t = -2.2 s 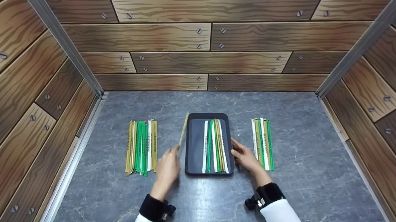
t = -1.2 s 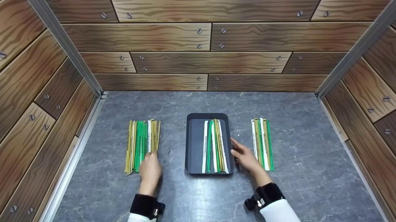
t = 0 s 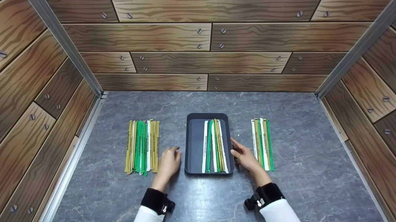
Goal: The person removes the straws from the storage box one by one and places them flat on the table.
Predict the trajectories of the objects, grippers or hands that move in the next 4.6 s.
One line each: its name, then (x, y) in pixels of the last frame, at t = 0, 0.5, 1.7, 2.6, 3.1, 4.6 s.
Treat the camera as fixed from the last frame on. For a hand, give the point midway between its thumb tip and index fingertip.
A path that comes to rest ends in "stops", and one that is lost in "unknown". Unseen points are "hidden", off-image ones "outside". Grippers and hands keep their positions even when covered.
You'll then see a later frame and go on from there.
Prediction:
yellow wrapped straw: (218, 144) (218, 144) (218, 143) (212, 138) (235, 131) (261, 142)
left hand: (187, 151) (193, 142) (193, 143) (193, 143) (193, 144) (196, 148)
right hand: (236, 146) (236, 146) (225, 156) (222, 154) (237, 145) (225, 153)

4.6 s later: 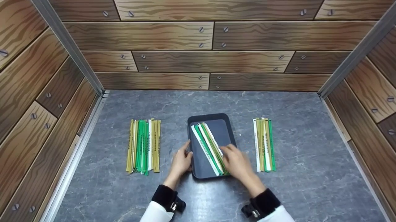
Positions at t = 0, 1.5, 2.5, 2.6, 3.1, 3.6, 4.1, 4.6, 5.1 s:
white wrapped straw: (216, 146) (215, 141) (260, 140) (260, 142) stops
yellow wrapped straw: (215, 147) (215, 147) (215, 147) (215, 147) (215, 147) (217, 146) (216, 146) (217, 146) (235, 140)
right hand: (227, 153) (229, 151) (265, 149) (267, 150) (246, 148) (225, 151) (228, 156) (228, 157) (245, 149)

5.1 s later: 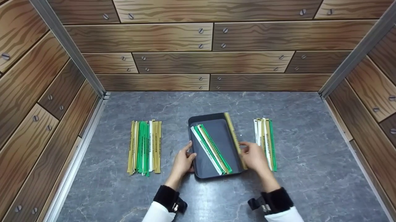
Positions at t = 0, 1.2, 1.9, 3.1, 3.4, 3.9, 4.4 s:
yellow wrapped straw: (236, 141) (265, 144) stops
green wrapped straw: (217, 148) (217, 148) (216, 147) (255, 140) (273, 142) (274, 144) (277, 145)
right hand: (246, 149) (238, 153) (226, 157) (264, 154) (278, 155) (280, 156) (258, 150)

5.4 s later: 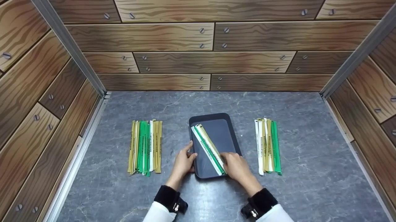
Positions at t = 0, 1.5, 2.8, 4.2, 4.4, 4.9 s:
yellow wrapped straw: (214, 148) (263, 142) (258, 143) stops
white wrapped straw: (212, 149) (212, 149) (212, 148) (249, 136) (255, 139) (256, 144)
right hand: (227, 160) (268, 156) (223, 159) (255, 150) (260, 152) (261, 154)

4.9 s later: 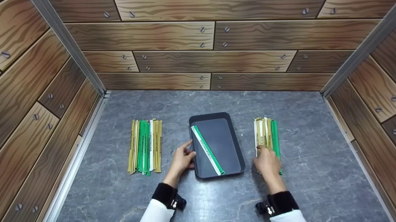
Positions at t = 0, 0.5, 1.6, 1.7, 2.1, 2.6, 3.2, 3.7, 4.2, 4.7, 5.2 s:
green wrapped straw: (209, 150) (209, 150) (212, 146) (212, 146) (213, 146) (216, 137) (258, 138) (266, 142) stops
right hand: (262, 153) (241, 149) (226, 160) (226, 160) (227, 160) (231, 153) (264, 152) (270, 155) (266, 153) (221, 159) (220, 157)

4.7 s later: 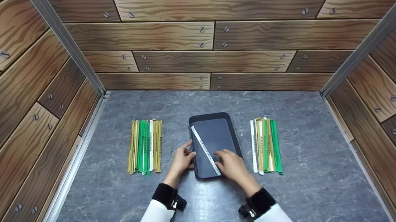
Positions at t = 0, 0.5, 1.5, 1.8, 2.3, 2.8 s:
white wrapped straw: (206, 150) (207, 150) (226, 134) (248, 131) (265, 140) (263, 143)
right hand: (220, 159) (220, 157) (240, 153) (258, 149) (271, 152) (271, 154)

